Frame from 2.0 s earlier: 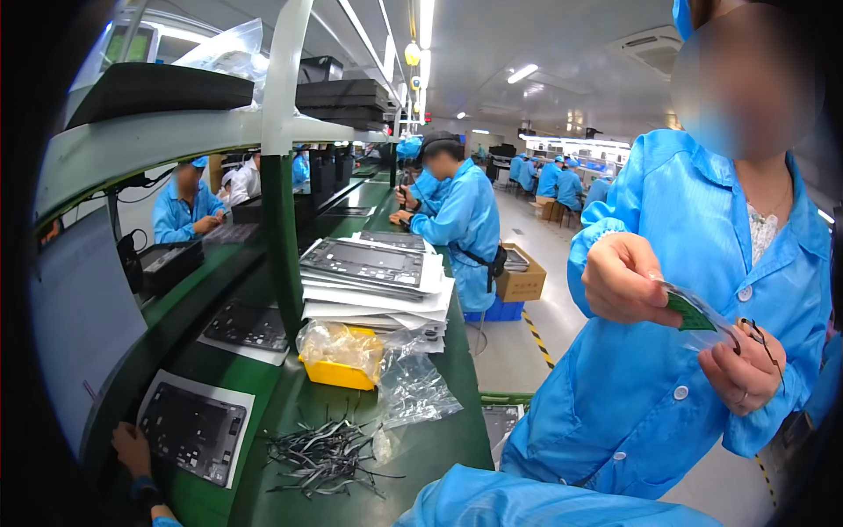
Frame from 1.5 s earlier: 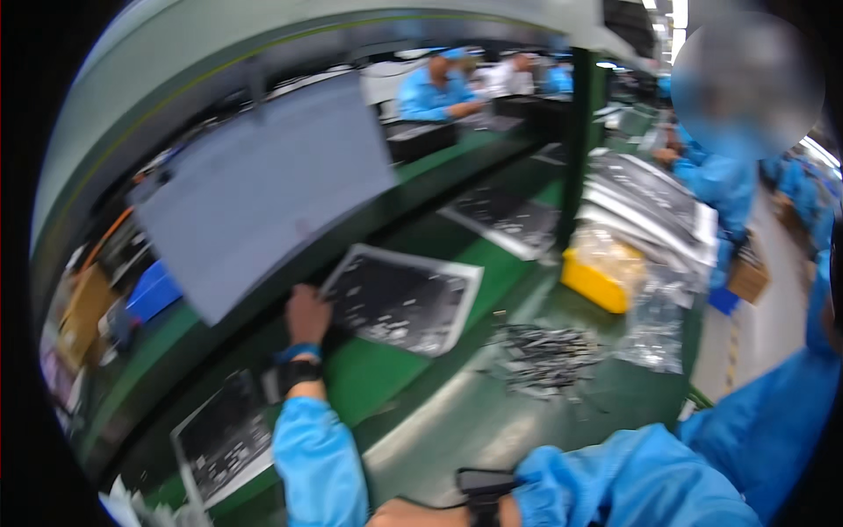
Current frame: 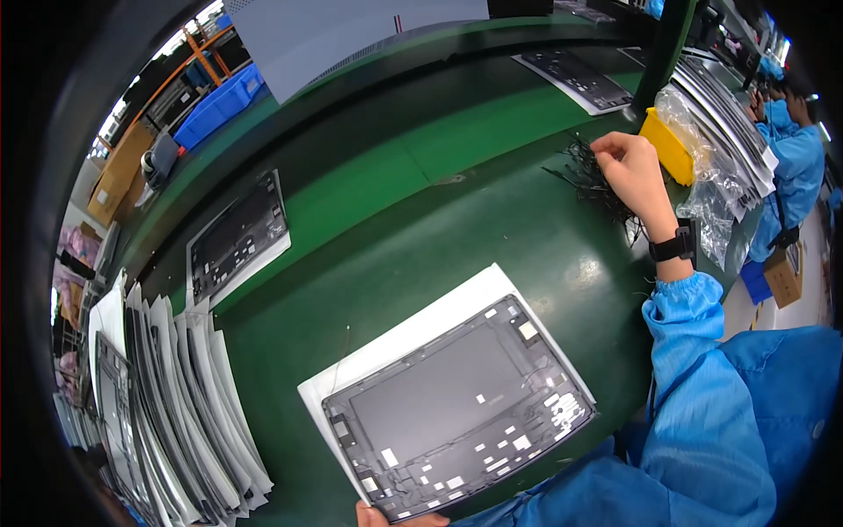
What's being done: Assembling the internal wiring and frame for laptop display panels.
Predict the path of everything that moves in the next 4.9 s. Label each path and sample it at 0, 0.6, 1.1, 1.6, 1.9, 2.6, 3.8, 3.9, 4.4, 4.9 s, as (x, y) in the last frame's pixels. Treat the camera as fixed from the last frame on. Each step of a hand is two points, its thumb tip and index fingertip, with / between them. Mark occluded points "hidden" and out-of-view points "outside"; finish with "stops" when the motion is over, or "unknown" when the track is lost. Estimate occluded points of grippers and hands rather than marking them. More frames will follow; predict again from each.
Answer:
dark panel frame on white sheet: (457, 408) (500, 373) (487, 374) (486, 377) (489, 377) (489, 379) (483, 371) stops
thin black flex cable: hidden hidden hidden (583, 185) (584, 166) (501, 291) (462, 374) (460, 374) (487, 365) (469, 362)
left hand: (368, 505)/(382, 486) (393, 394)/(391, 401) (416, 333)/(403, 353) (415, 334)/(401, 354) (414, 335)/(400, 354) (414, 340)/(403, 353) (451, 350)/(455, 335) (452, 348)/(455, 329) (436, 348)/(443, 327) (433, 348)/(443, 328)
right hand: (602, 155)/(595, 146) (600, 180)/(590, 162) (581, 204)/(573, 180) (582, 206)/(576, 179) (588, 187)/(586, 168) (501, 282)/(501, 260) (494, 342)/(476, 331) (494, 338)/(480, 326) (489, 324)/(488, 315) (488, 322)/(491, 316)

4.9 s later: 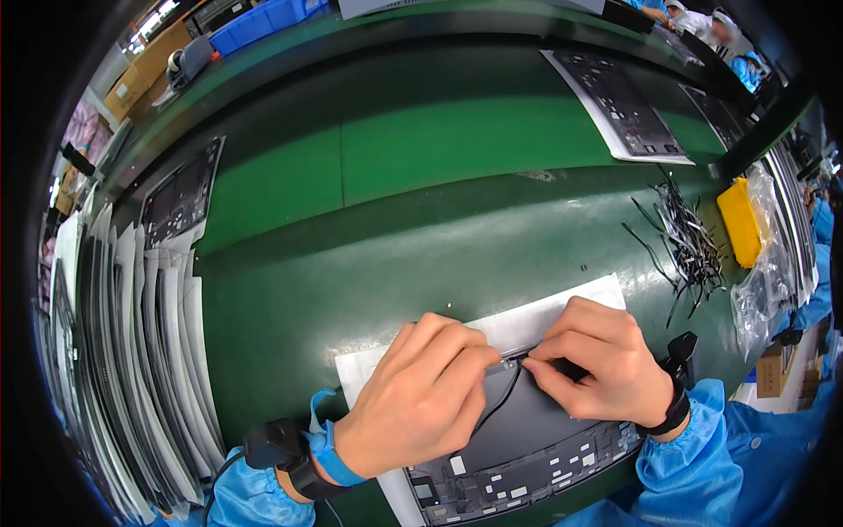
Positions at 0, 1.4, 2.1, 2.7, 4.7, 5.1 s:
dark panel frame on white sheet: (519, 422) (525, 416) (522, 414) (340, 152) (276, 146) (276, 146)
dark panel frame on white sheet: (620, 105) (620, 105) (620, 105) (620, 105) (571, 99) (590, 134)
left hand: (467, 376)/(490, 359) (489, 367)/(496, 361) (462, 366)/(450, 327) (299, 111)/(294, 106) (491, 111)/(468, 80) (489, 167)/(468, 96)
right hand: (539, 362)/(548, 359) (536, 352)/(554, 346) (586, 303)/(585, 300) (554, 299)/(555, 295) (676, 279)/(675, 266) (663, 280)/(664, 273)

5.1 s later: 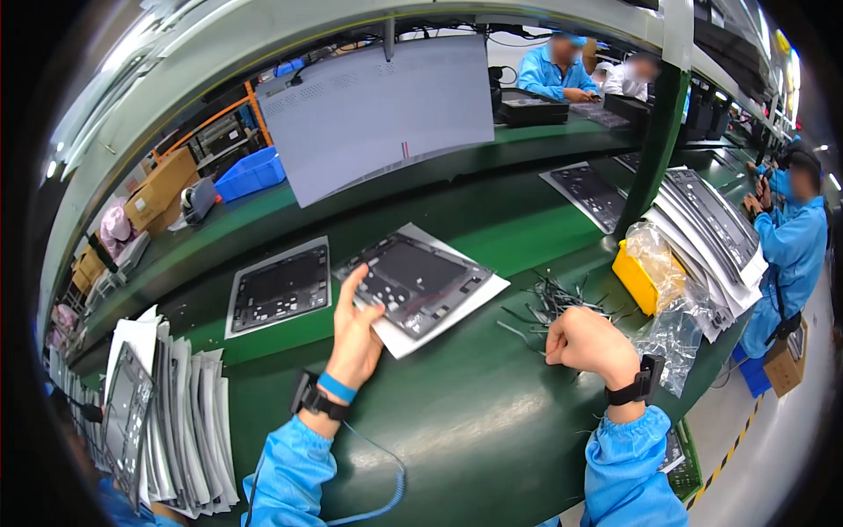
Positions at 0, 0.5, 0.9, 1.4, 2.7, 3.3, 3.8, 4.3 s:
dark panel frame on white sheet: (416, 283) (352, 404) (385, 467) (385, 472) (369, 473) stops
thin black flex cable: hidden hidden (525, 256) (456, 415) (383, 435) (380, 434) (399, 472) (389, 445)
left hand: (384, 310)/(368, 263) (361, 451)/(338, 421) outside/(404, 498) (362, 423)/(357, 415) (371, 444)/(366, 435) (368, 437)/(371, 430) (373, 442)/(372, 437) (379, 444)/(381, 439)
right hand: (553, 358)/(554, 352) (553, 295)/(560, 289) (531, 295)/(535, 290) (460, 389)/(457, 384) (384, 435)/(380, 431) (384, 434)/(378, 427) (388, 439)/(384, 435) (386, 441)/(377, 431)

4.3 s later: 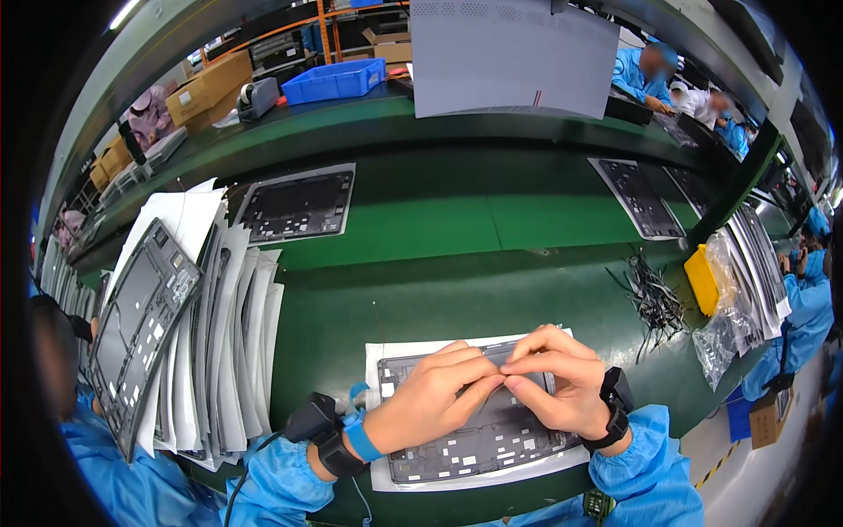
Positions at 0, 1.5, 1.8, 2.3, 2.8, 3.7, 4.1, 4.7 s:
thin black flex cable: (504, 385) (468, 383) (463, 384) (461, 387) (466, 384) (468, 386) (471, 388) (475, 389)
left hand: (496, 383)/(497, 377) (444, 357)/(452, 351) (444, 359)/(452, 350) (443, 360)/(451, 350) (443, 358)/(455, 348) (439, 373)/(463, 360) stops
right hand: (510, 379)/(508, 367) (491, 360)/(494, 357) (494, 362)/(497, 357) (492, 362)/(495, 358) (490, 359)/(496, 354) (488, 343)/(491, 342) (485, 359)/(487, 350) (485, 359)/(492, 352)

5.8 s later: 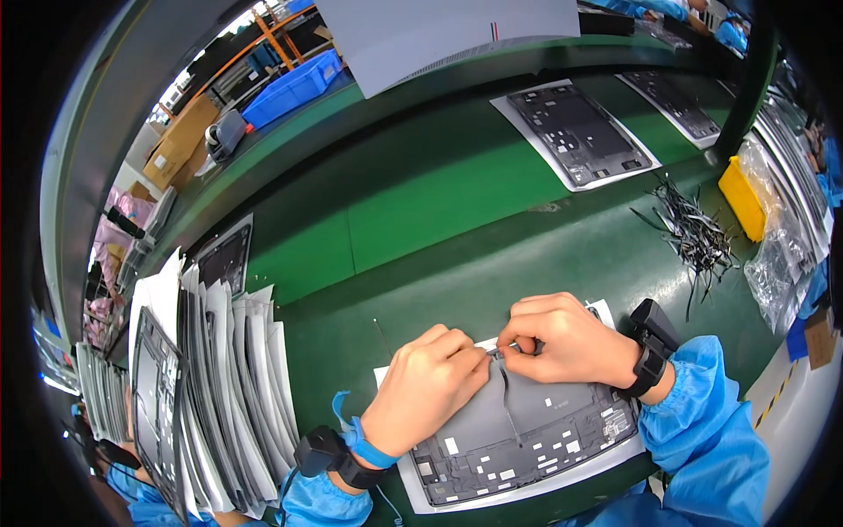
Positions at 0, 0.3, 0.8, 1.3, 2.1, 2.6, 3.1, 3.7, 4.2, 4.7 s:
dark panel frame on white sheet: (516, 416) (515, 415) (514, 416) (512, 408) (500, 382) (353, 217) (321, 213) stops
dark panel frame on white sheet: (578, 133) (578, 133) (578, 133) (578, 133) (578, 133) (578, 133) (578, 133) (536, 139) (540, 216) (533, 418)
thin black flex cable: (506, 398) (504, 397) (499, 400) (495, 375) (495, 375) hidden hidden hidden hidden hidden
left hand: (476, 366)/(474, 359) (482, 366)/(477, 361) (482, 363)/(481, 356) (448, 369)/(429, 354) (410, 321)/(409, 318) (308, 197)/(307, 195) (447, 150)/(424, 167) (424, 155)/(422, 164) (469, 262)/(459, 235) (540, 501)/(522, 432)
right hand: (513, 353)/(514, 348) (511, 351)/(516, 345) (509, 352)/(520, 347) (576, 280)/(577, 278) (584, 281)/(585, 283) (567, 299)/(568, 295) (562, 296)/(563, 297) (562, 317)/(570, 322) (709, 251)/(708, 243) (715, 226)/(712, 222)

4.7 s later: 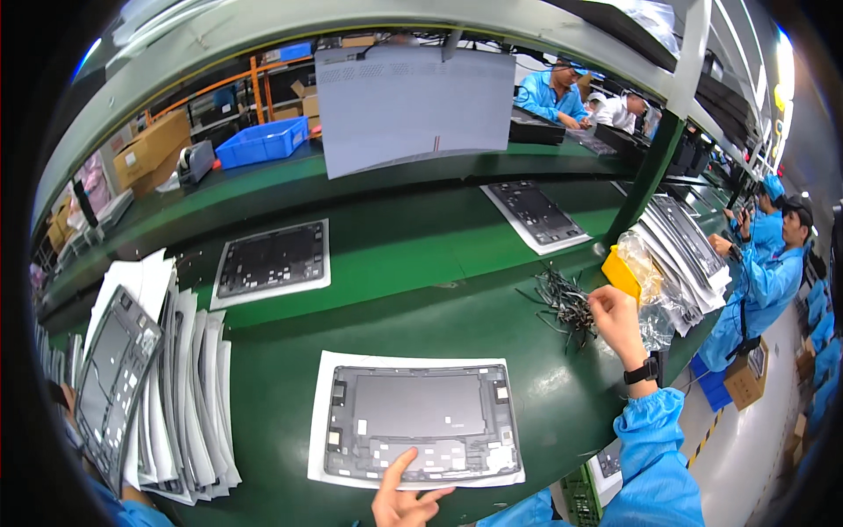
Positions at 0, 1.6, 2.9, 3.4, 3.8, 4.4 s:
dark panel frame on white sheet: (419, 422) (411, 444) stops
thin black flex cable: (587, 303) (413, 422) (401, 415) (401, 421) (399, 423) (395, 426)
left hand: (435, 507)/(415, 451) (383, 377)/(389, 375) (371, 392)/(376, 388) (380, 402)/(378, 391) stops
right hand: (593, 301)/(591, 299) (419, 392)/(415, 384) (404, 390)/(410, 384) (408, 390)/(413, 385) (403, 390)/(409, 388) (402, 395)/(411, 393)

